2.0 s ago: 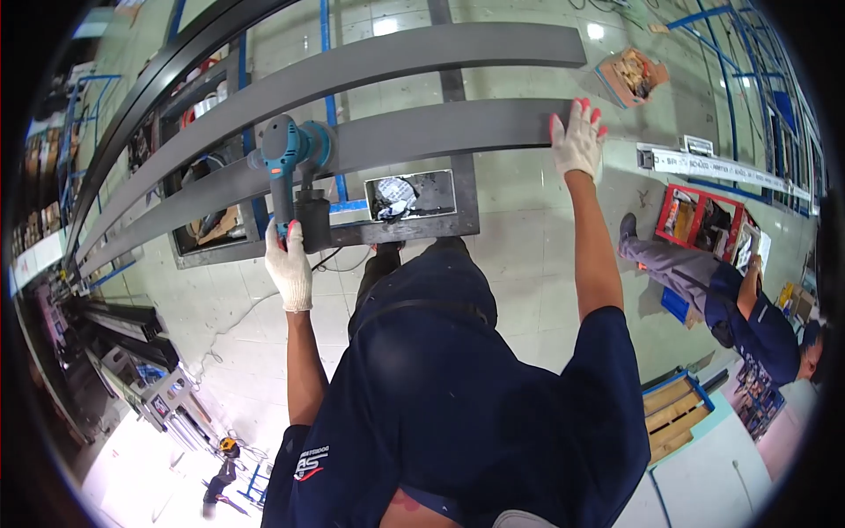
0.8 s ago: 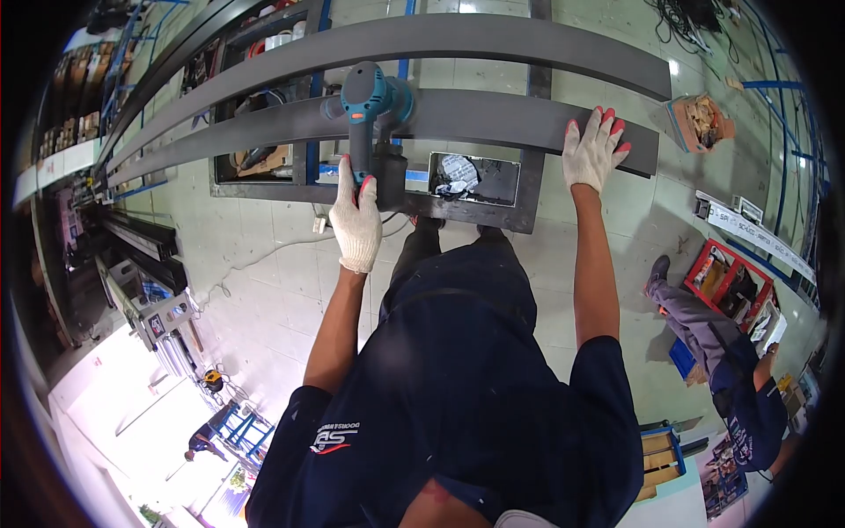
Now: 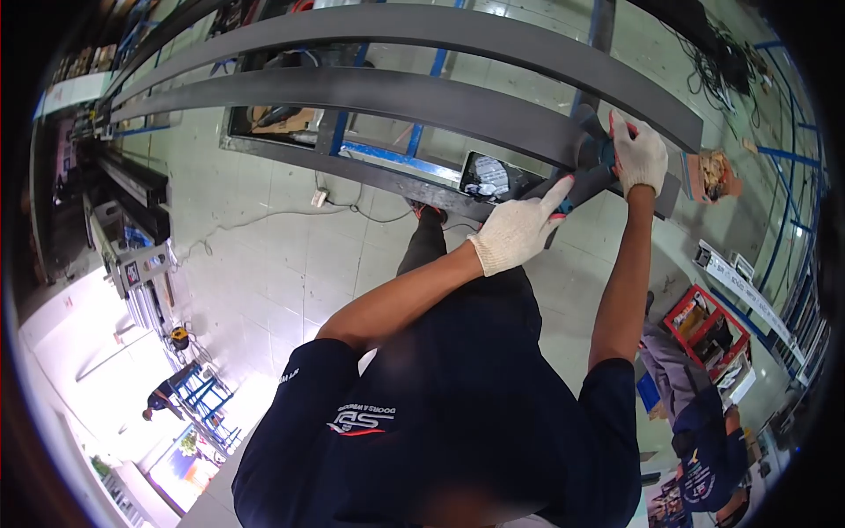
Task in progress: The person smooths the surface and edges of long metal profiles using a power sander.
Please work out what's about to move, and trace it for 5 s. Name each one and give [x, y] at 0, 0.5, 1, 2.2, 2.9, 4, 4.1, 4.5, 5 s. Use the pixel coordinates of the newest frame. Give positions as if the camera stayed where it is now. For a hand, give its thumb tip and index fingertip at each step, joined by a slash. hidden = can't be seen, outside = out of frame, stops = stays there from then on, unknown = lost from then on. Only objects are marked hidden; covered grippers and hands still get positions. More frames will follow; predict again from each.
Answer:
teal corded power sander: [597, 161] [424, 101] [272, 97] [367, 97] [341, 97] [309, 98] [309, 102] [407, 116] [470, 129]
left hand: [556, 223]/[560, 176] [415, 172]/[398, 137] [272, 143]/[260, 129] [353, 150]/[357, 148] [333, 148]/[342, 151] [333, 256]/[339, 252] [336, 267]/[343, 263] [359, 288]/[367, 285] [377, 293]/[383, 288]
right hand: [612, 114]/[621, 127] [411, 50]/[437, 60] [250, 74]/[268, 75] [335, 47]/[369, 53] [312, 61]/[339, 59] [264, 73]/[280, 64] [270, 77]/[289, 69] [372, 64]/[401, 60] [446, 64]/[472, 66]

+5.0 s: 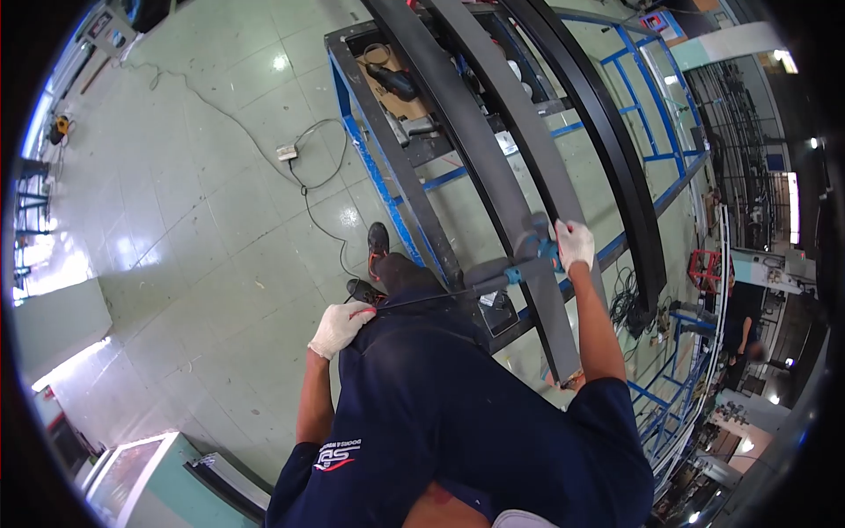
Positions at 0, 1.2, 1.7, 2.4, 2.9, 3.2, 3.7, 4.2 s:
teal corded power sander: [526, 261] [501, 133] [491, 165] outside [446, 49] [514, 150] [510, 131] outside
left hand: [371, 313]/[370, 310] [493, 150]/[490, 129] [519, 188]/[548, 159] outside [454, 48]/[458, 35] [529, 187]/[538, 177] [523, 142]/[528, 132] outside
right hand: [559, 222]/[563, 234] [515, 108]/[521, 129] [561, 176]/[540, 181] [461, 91]/[481, 96] [545, 247]/[545, 257] [547, 251]/[544, 253] [555, 270]/[549, 276] [561, 272]/[554, 279]

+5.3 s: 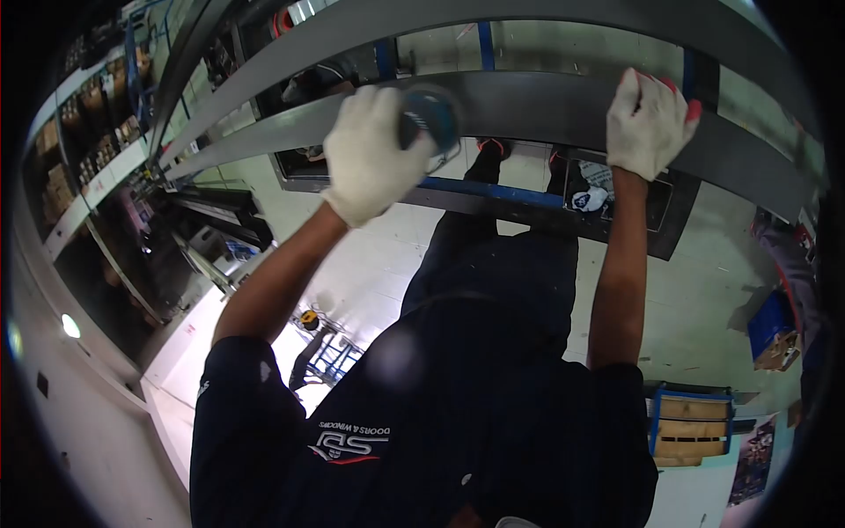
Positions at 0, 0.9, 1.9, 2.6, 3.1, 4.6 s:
teal corded power sander: [412, 132] [288, 134] [229, 162] [237, 154] [244, 151] [303, 141]
left hand: [417, 130]/[399, 112] [278, 111]/[266, 105] [217, 147]/[212, 152] [226, 140]/[219, 145] [232, 136]/[225, 140] [298, 132]/[285, 126]
right hand: [629, 73]/[634, 77] [642, 78]/[650, 83] [677, 87]/[686, 96] [671, 85]/[682, 92] [661, 78]/[672, 86] [642, 70]/[655, 73]

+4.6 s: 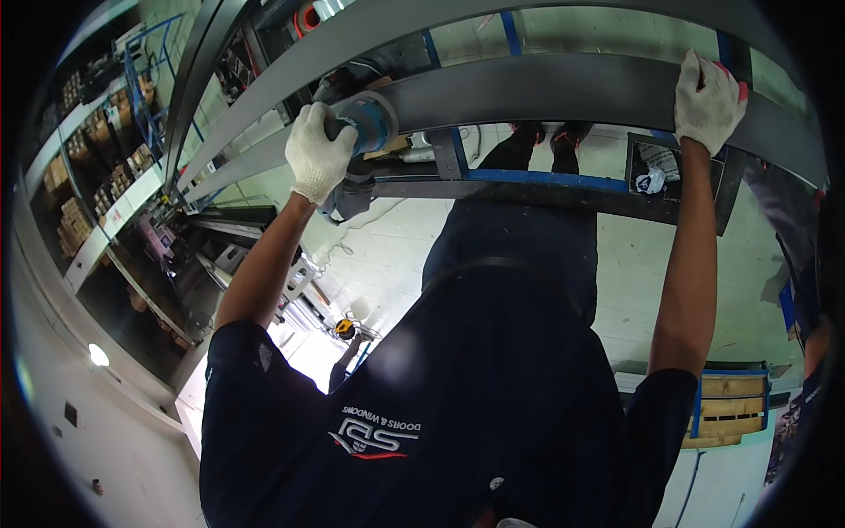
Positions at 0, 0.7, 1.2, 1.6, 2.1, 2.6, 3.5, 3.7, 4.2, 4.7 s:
teal corded power sander: [354, 139] [483, 122] [562, 126] [367, 125] [496, 110] [400, 114] [262, 167] [287, 155] [488, 105] [378, 127]
left hand: [348, 130]/[332, 124] [492, 113]/[471, 93] [623, 107]/[609, 71] [360, 94]/[339, 91] [555, 75]/[533, 47] [426, 74]/[412, 48] [243, 147]/[240, 152] [274, 127]/[266, 128] [572, 91]/[550, 58] [391, 94]/[382, 70]
right hand: [686, 54]/[694, 56] [695, 54]/[698, 60] [692, 54]/[692, 59] [690, 46]/[694, 50] [687, 43]/[694, 45] [691, 48]/[700, 50] [581, 50]/[607, 52] [564, 45]/[590, 47] [634, 59]/[619, 47] [688, 68]/[691, 58]

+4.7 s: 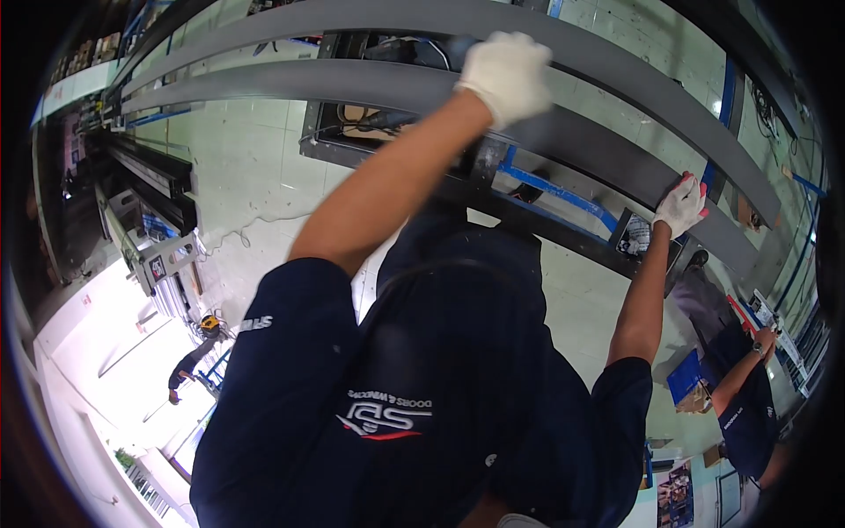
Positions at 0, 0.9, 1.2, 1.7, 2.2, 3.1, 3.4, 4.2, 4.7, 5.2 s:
teal corded power sander: [491, 103] [259, 86] [338, 86] [548, 129] [365, 86] [281, 87] [245, 87] [261, 80] [252, 82] [278, 87]
left hand: [536, 87]/[532, 66] [259, 51]/[249, 52] [352, 43]/[337, 37] [616, 153]/[610, 126] [386, 50]/[375, 37] [292, 52]/[283, 50] [241, 50]/[236, 52] [259, 43]/[250, 47] [244, 45]/[237, 51] [276, 49]/[267, 54]
right hand: [689, 178]/[689, 173] [638, 148]/[662, 156] [620, 142]/[648, 143] [618, 147]/[638, 135] [625, 151]/[642, 140] [620, 138]/[641, 144] stops

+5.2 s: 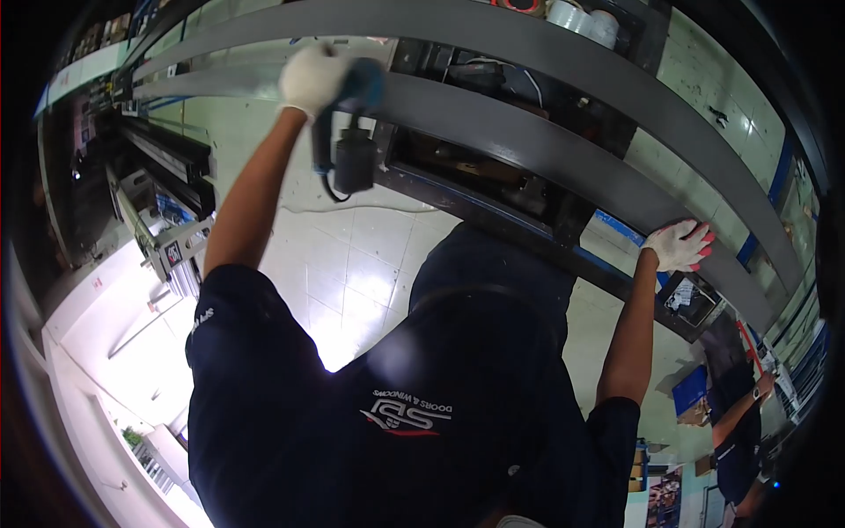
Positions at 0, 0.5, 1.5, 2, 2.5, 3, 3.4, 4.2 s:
teal corded power sander: [349, 106] [389, 118] [429, 130] [344, 105] [551, 162] [418, 112] [527, 143] [593, 180]
left hand: [348, 58]/[332, 60] [407, 74]/[388, 71] [461, 80]/[440, 67] [351, 59]/[330, 60] [604, 154]/[595, 129] [433, 56]/[409, 53] [565, 100]/[539, 84] [638, 152]/[625, 133]

